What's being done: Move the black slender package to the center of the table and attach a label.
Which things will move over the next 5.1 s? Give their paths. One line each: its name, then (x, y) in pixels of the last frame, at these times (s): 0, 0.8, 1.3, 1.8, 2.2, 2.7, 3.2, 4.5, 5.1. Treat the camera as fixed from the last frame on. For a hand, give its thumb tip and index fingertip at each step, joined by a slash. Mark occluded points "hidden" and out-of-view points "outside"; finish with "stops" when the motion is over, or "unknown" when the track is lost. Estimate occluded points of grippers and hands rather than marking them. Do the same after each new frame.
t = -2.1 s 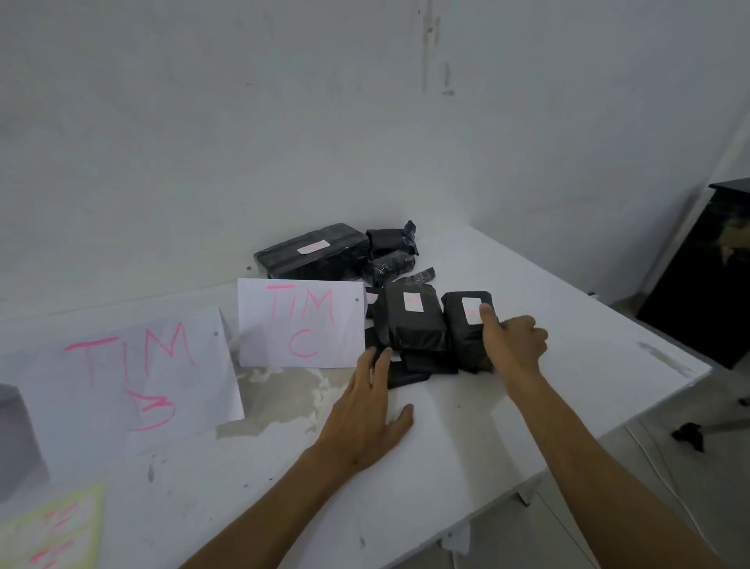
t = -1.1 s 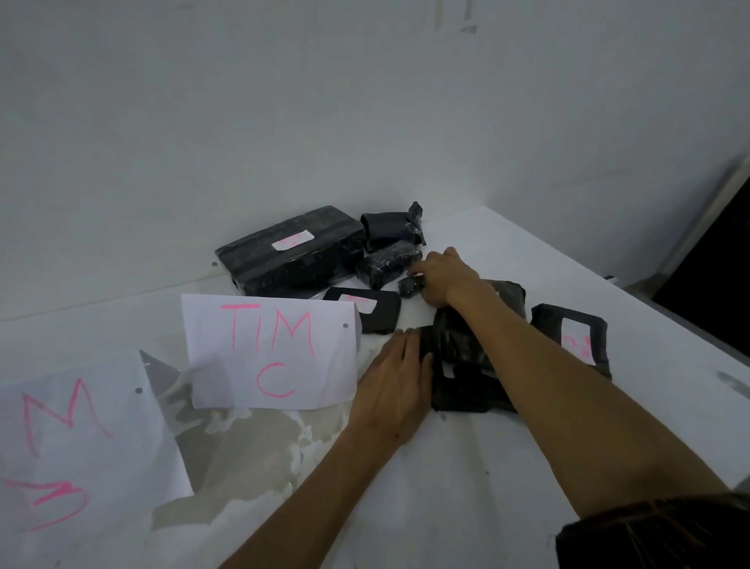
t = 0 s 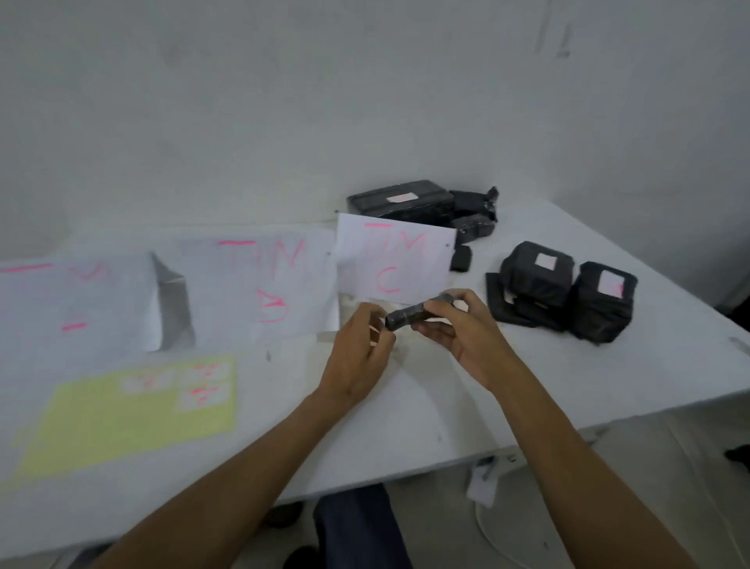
slender black wrapped package: (418, 312) (261, 369) (246, 373) stops
yellow label backing sheet: (131, 414) (131, 414) (131, 414) (131, 414) (131, 414) (131, 414) (131, 414) (133, 439) (98, 452)
white label with pink writing: (204, 395) (204, 395) (204, 395) (204, 395) (204, 395) (204, 395) (204, 395) (204, 395) (172, 424)
left hand: (388, 327)/(386, 321) (207, 419)/(195, 387) (222, 399)/(197, 388) (215, 410)/(206, 385) (209, 414)/(205, 383) (206, 411)/(200, 386) (190, 432)/(181, 400) (187, 426)/(170, 394) (187, 430)/(170, 434)
right hand: (427, 303)/(438, 300) (292, 350)/(314, 347) (262, 386)/(271, 363) (235, 407)/(243, 394) (222, 407)/(230, 398) (223, 403)/(241, 399) (205, 410)/(223, 409) (201, 404)/(203, 392) (187, 414)/(189, 406)

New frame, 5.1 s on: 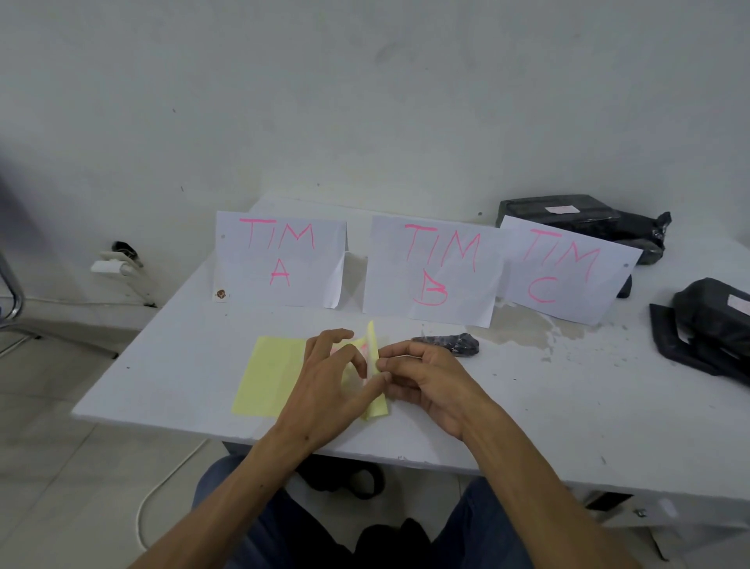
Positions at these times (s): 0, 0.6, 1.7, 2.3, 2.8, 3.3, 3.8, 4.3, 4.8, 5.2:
white label with pink writing: (357, 371) (343, 353) (443, 333) (435, 339) stops
left hand: (385, 379)/(365, 378) (328, 341)/(324, 367) (433, 336)/(434, 325) (440, 342)/(436, 334) (435, 339)/(436, 333) (432, 333)/(439, 330) (433, 337)/(436, 334) (442, 342)/(442, 330) (427, 347)/(425, 332) (428, 347)/(424, 333)
right hand: (380, 365)/(376, 359) (396, 369)/(395, 354) (460, 331)/(460, 345) (449, 333)/(463, 346) (451, 332)/(463, 346) (454, 327)/(466, 340) (450, 331)/(468, 341) (448, 341)/(442, 330) (458, 339)/(454, 329) (459, 339)/(454, 331)

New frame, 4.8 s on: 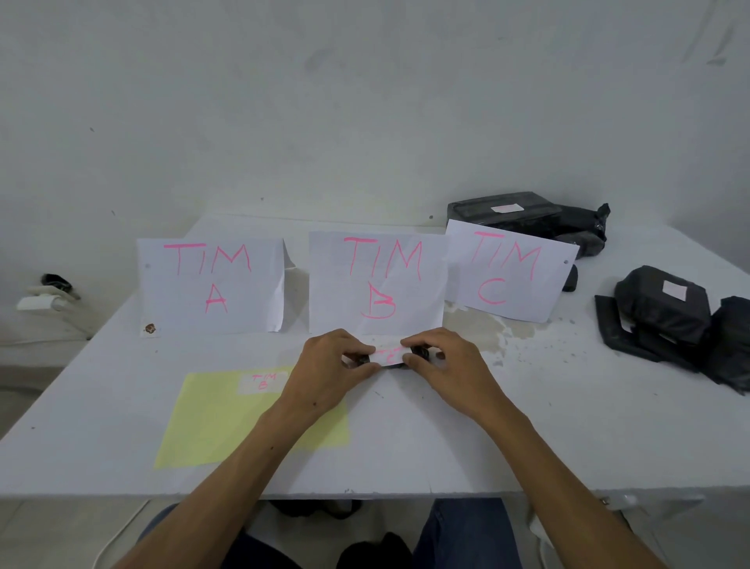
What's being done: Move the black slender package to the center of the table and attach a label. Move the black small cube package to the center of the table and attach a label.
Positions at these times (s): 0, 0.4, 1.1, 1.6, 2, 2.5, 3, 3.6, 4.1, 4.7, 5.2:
slender black wrapped package: (390, 358) (391, 357) (396, 362) (402, 359) (441, 343) (540, 358) (588, 337) stops
small shiny black block package: (588, 244) (588, 244) (588, 244) (588, 244) (588, 244) (588, 244) (588, 244) (588, 244) (567, 247) (649, 233) (655, 310)
white label with pink writing: (389, 354) (390, 355) (393, 356) (401, 355) (459, 356) (539, 356) (582, 333) (582, 327) stops
left hand: (376, 365)/(374, 349) (377, 364)/(373, 350) (394, 359)/(392, 351) (394, 364)/(394, 346) (456, 340)/(444, 331) (544, 361)/(539, 348) (575, 369)/(567, 357) (596, 352)/(598, 314) (585, 339)/(592, 310) (573, 332)/(571, 333) (555, 323)/(565, 336)
right hand: (406, 353)/(403, 342) (408, 353)/(404, 345) (414, 352)/(407, 345) (410, 375)/(416, 341) (453, 363)/(453, 337) (561, 370)/(559, 360) (586, 346)/(606, 340) (619, 273)/(621, 264) (578, 264)/(565, 230) (648, 224)/(648, 216) (644, 289)/(593, 297)

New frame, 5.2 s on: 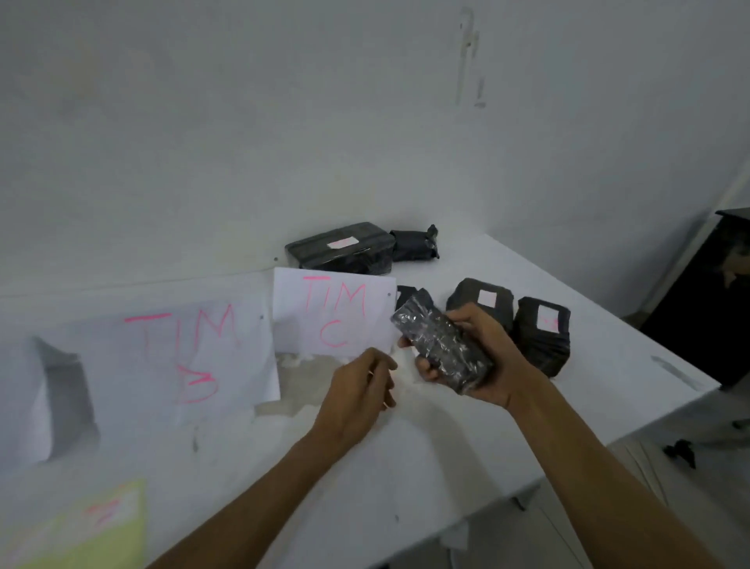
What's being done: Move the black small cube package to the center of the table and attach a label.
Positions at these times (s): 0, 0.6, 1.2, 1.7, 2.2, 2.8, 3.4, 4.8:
small shiny black block package: (443, 341) (218, 444) (177, 470) (184, 474) (184, 474) (184, 474) (184, 474) (224, 448)
white label with pink writing: (105, 510) (105, 510) (105, 510) (105, 510) (92, 520) (78, 511) (209, 434) (220, 428)
left hand: (380, 363)/(392, 373) (207, 428)/(202, 425) (131, 527)/(99, 507) (102, 522)/(103, 506) (76, 529)/(95, 494) (70, 507)/(70, 474) (183, 433)/(181, 419) (185, 468)/(197, 430)
right hand: (437, 319)/(400, 334) (214, 461)/(212, 400) (166, 500)/(166, 471) (136, 535)/(142, 518) (117, 546)/(124, 520) (112, 553)/(138, 512) (225, 419)/(230, 442) (240, 453)/(244, 410)

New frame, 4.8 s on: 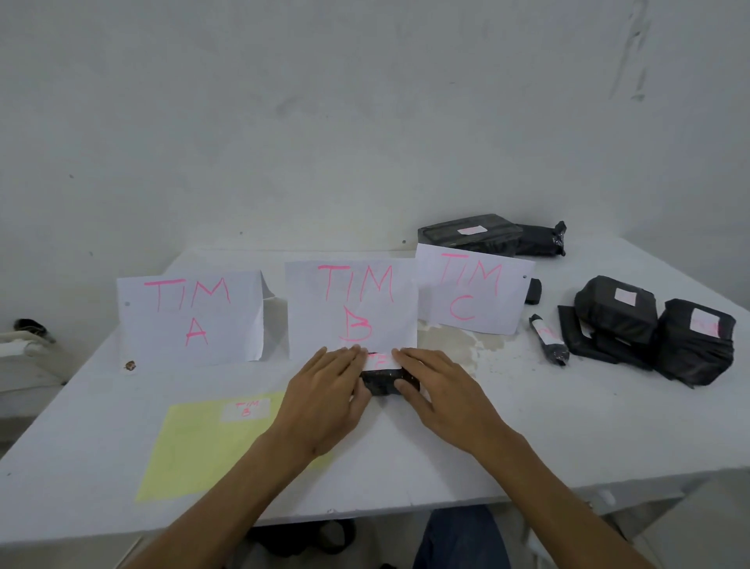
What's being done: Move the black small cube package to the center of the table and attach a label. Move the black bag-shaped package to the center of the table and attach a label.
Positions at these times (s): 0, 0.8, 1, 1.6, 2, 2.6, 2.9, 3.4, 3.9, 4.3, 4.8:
small shiny black block package: (386, 374) (452, 372) (556, 348) (563, 294) (562, 314) stops
black bag-shaped package with crumpled top: (540, 239) (540, 239) (540, 239) (540, 239) (540, 239) (547, 238) (548, 240) (577, 180) (555, 153) (470, 240) (379, 366)
white label with pink writing: (380, 360) (461, 362) (572, 347) (567, 286) (561, 300) stops
left hand: (361, 380)/(364, 358) (420, 382)/(413, 340) (482, 401)/(475, 361) (549, 360)/(551, 361) (562, 226)/(563, 234) (541, 250)/(534, 231) (533, 252)/(532, 235) (580, 196)/(566, 181) (580, 159)/(563, 172) (500, 262)/(468, 227) (373, 390)/(370, 336)
right hand: (400, 380)/(399, 350) (455, 399)/(466, 363) (548, 369)/(571, 358) (557, 306)/(590, 289) (581, 258)/(592, 268) (570, 267)/(579, 260) (567, 272)/(580, 265) (579, 216)/(581, 214) (602, 169)/(590, 157) (506, 227)/(502, 219) (391, 369)/(391, 330)

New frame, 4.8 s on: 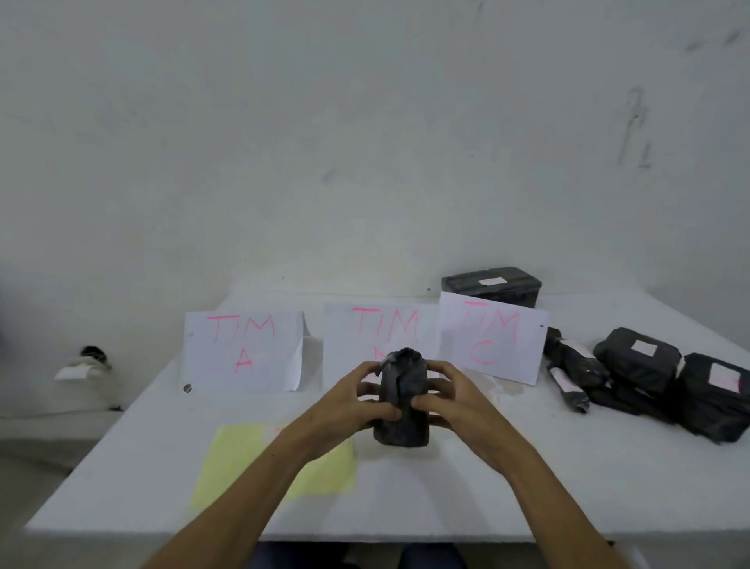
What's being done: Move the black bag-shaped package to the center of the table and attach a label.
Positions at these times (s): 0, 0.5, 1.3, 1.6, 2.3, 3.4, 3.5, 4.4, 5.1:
black bag-shaped package with crumpled top: (403, 399) (393, 395) (396, 396) (396, 396) (396, 396) (395, 396) (394, 395) (384, 387) (387, 390)
white label with pink writing: (284, 435) (284, 435) (284, 435) (284, 435) (286, 429) (437, 411) (432, 409) (394, 389) (395, 389)
left hand: (398, 419)/(396, 371) (335, 426)/(340, 406) (280, 448)/(269, 424) (296, 442)/(272, 420) (286, 438)/(279, 419) (417, 445)/(376, 377) (417, 434)/(379, 376) (396, 412)/(377, 382) (380, 387)/(381, 391)
right hand: (414, 401)/(414, 366) (376, 408)/(409, 369) (323, 439)/(323, 431) (301, 434)/(300, 420) (301, 424)/(302, 423) (441, 411)/(446, 401) (437, 412)/(444, 400) (393, 386)/(414, 370) (390, 386)/(408, 373)

